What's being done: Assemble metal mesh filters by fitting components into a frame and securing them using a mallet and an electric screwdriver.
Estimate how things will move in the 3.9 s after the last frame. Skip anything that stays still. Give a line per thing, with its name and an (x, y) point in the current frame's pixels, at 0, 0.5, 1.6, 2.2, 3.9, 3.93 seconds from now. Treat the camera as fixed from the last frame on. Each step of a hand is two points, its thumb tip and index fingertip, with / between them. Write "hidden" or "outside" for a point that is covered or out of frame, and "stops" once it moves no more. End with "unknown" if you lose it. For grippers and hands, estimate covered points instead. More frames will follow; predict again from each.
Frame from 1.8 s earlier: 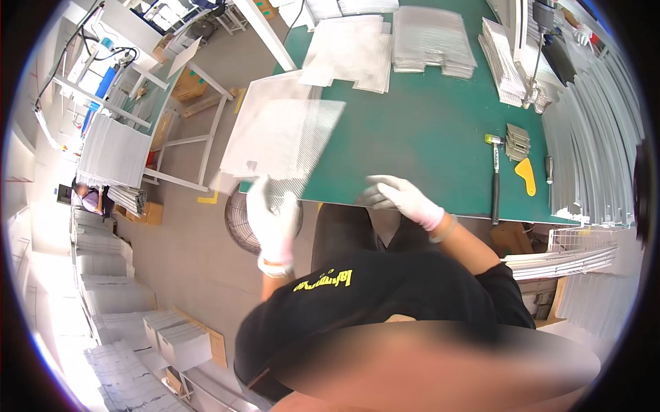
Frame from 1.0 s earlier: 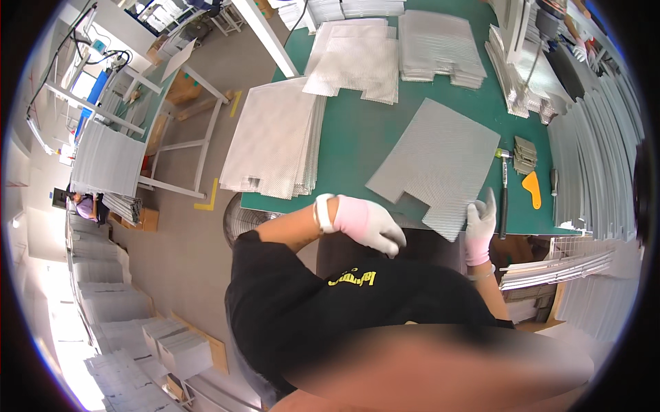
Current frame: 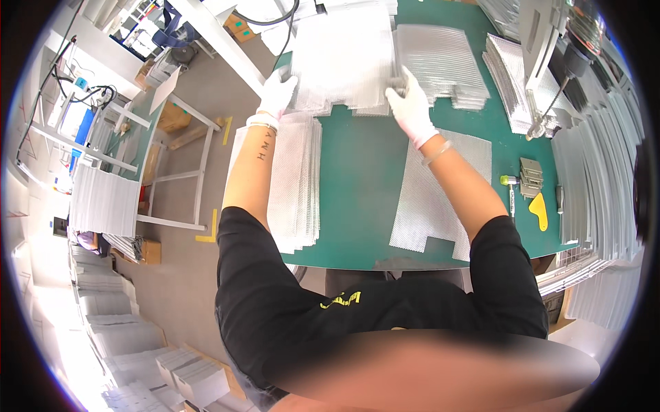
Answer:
notched metal mesh sheet: (342, 54) (333, 51) (454, 196) (453, 193) (431, 189) (431, 189)
left hand: (298, 79)/(289, 69) (307, 63)/(284, 60) (414, 219)/(403, 188) (411, 221)/(401, 191) (387, 232)/(371, 194) (388, 233)/(371, 195)
right hand: (387, 92)/(399, 73) (368, 60)/(373, 37) (475, 234)/(485, 213) (468, 235)/(479, 215) (454, 60)/(474, 43) (454, 58)/(474, 42)

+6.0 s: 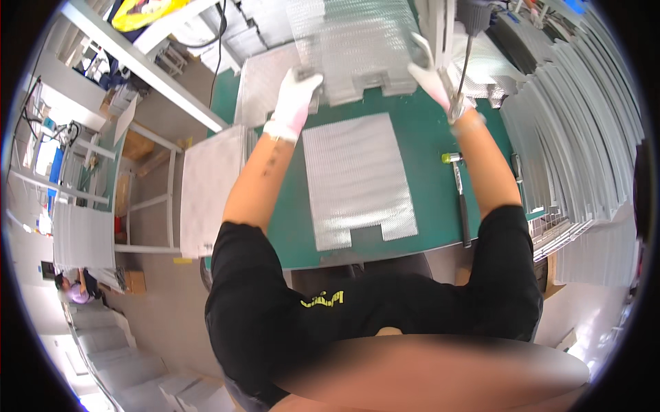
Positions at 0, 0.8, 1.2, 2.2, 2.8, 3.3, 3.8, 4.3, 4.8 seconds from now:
notched metal mesh sheet: (356, 41) (360, 174) (360, 172) (357, 176) (357, 176) (357, 176) (357, 176) hidden hidden
notched metal mesh sheet: (266, 84) (266, 84) (266, 84) (266, 84) (271, 80) (243, 45) (337, 168) (358, 176) (356, 176)
left hand: (320, 78)/(312, 68) (341, 220)/(324, 193) (340, 219)/(323, 194) (343, 218)/(334, 193) (348, 211)/(337, 197) (348, 208)/(338, 195) (269, 210)/(283, 188) (336, 210)/(317, 182) (335, 211)/(317, 187)
right hand: (412, 65)/(414, 47) (405, 211)/(408, 189) (405, 212)/(407, 189) (379, 160)/(378, 145) (302, 88)/(311, 79) (306, 31)/(298, 14) (426, 189)/(418, 160) (408, 206)/(407, 187) (405, 208)/(406, 189)

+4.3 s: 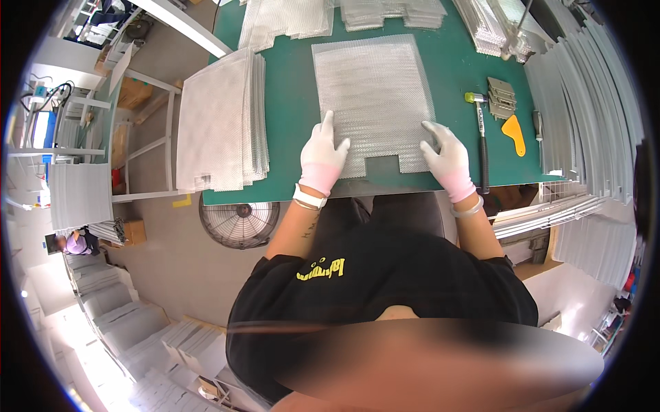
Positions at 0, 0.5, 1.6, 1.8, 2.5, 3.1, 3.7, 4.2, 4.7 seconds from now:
notched metal mesh sheet: hidden hidden (499, 13) (508, 14) (364, 88) (372, 105) (374, 104) (378, 125) (377, 124)
gray plastic latch: hidden hidden hidden hidden hidden hidden hidden (496, 77) (389, 216)
left hand: (347, 142)/(327, 111) (344, 143)/(327, 118) (343, 134)/(332, 105) (344, 129)/(321, 102) (329, 133)/(300, 107) (356, 149)/(329, 117) (354, 142)/(324, 112) (361, 168)/(343, 137) (359, 185)/(363, 184)
right hand: (424, 143)/(425, 123) (421, 145)/(422, 126) (492, 22)/(513, 18) (518, 9)/(540, 8) (430, 140)/(444, 99) (422, 148)/(428, 123) (425, 143)/(426, 127) (494, 79)/(502, 55) (399, 216)/(398, 208)

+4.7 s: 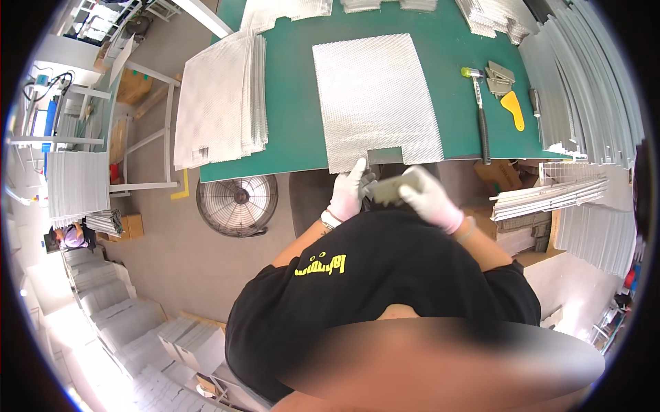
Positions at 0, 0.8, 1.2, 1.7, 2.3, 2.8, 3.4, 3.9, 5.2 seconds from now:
notched metal mesh sheet: (376, 100) (375, 105) (373, 107) (371, 108) (370, 108) (373, 106) (375, 124) (383, 108) (382, 84)
gray plastic latch: (391, 190) (387, 176) (382, 176) (383, 180) (381, 181) (390, 173) (416, 183) (396, 165) (386, 132)
left hand: (359, 160)/(363, 161) (365, 168)/(368, 170) (375, 173)/(379, 177) (372, 175)/(378, 178) (370, 179)/(376, 180) (381, 187)/(387, 178) (411, 171)/(420, 146) (392, 150)/(410, 134) (214, 158)/(252, 154)
right hand: (401, 188)/(399, 181) (392, 174)/(391, 172) (400, 170)/(393, 169) (406, 167)/(399, 171) (405, 168)/(398, 170) (387, 181)/(375, 182) (416, 173)/(410, 171) (386, 195)/(381, 188) (596, 217)/(591, 203)

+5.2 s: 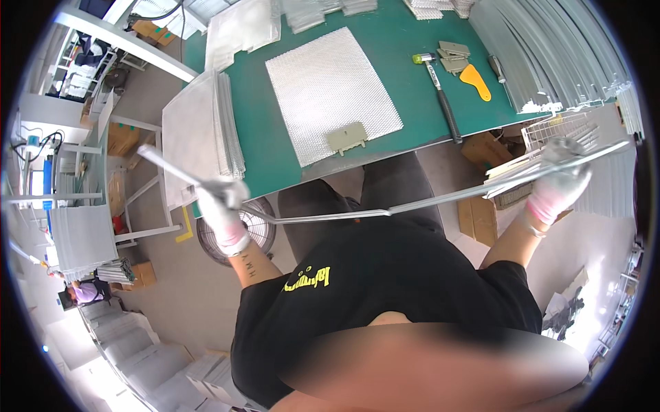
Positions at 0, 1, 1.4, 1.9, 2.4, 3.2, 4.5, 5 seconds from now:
notched metal mesh sheet: (332, 93) (335, 108) (326, 78) (324, 84) (330, 85) (234, 75) (271, 1) (264, 3)
gray plastic latch: (346, 137) (329, 157) (332, 117) (335, 119) (343, 119) (307, 191) (314, 103) (312, 95)
bendable metal frame strip: (390, 212) (416, 169) (411, 160) (417, 158) (423, 157) (414, 190) (329, 161) (332, 161)
left hand: (195, 191)/(229, 182) (368, 148)/(388, 140) (374, 97)/(381, 92) (378, 98)/(385, 95) (280, 126)/(289, 118) (239, 214)/(222, 177) (223, 113)/(216, 107) (215, 110)/(205, 97)
right hand: (586, 163)/(576, 151) (411, 162)/(415, 131) (403, 138)/(400, 114) (402, 124)/(394, 107) (389, 101)/(388, 99) (386, 139)/(372, 114) (393, 41)/(393, 34) (392, 37)/(392, 32)

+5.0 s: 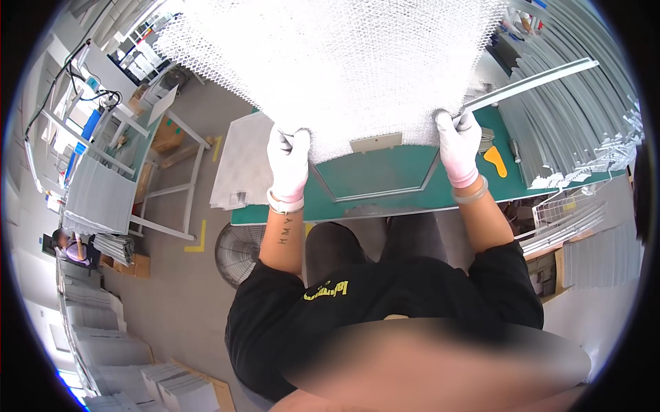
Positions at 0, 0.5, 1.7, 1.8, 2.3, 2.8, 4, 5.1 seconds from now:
notched metal mesh sheet: (361, 67) (370, 94) (381, 127) (385, 119) (394, 126) (395, 127) (380, 153) (377, 161)
gray plastic latch: (376, 142) (375, 148) (382, 182) (383, 181) (388, 180) (387, 181) (372, 187) hidden
bendable metal frame strip: (379, 194) (376, 192) (381, 194) (384, 193) (384, 193) (383, 195) (376, 190) (436, 151)
left hand: (303, 131)/(298, 119) (300, 133)/(296, 126) (316, 194)/(307, 185) (323, 199)/(317, 198) (363, 229)/(361, 218) (360, 251)/(365, 221) (325, 160)/(318, 151) (308, 171)/(309, 157)
right hand: (436, 111)/(437, 109) (439, 119)/(435, 107) (423, 165)/(422, 157) (427, 165)/(426, 155) (434, 165)/(431, 159) (433, 166)/(432, 159) (450, 137)/(450, 124) (456, 140)/(449, 137)

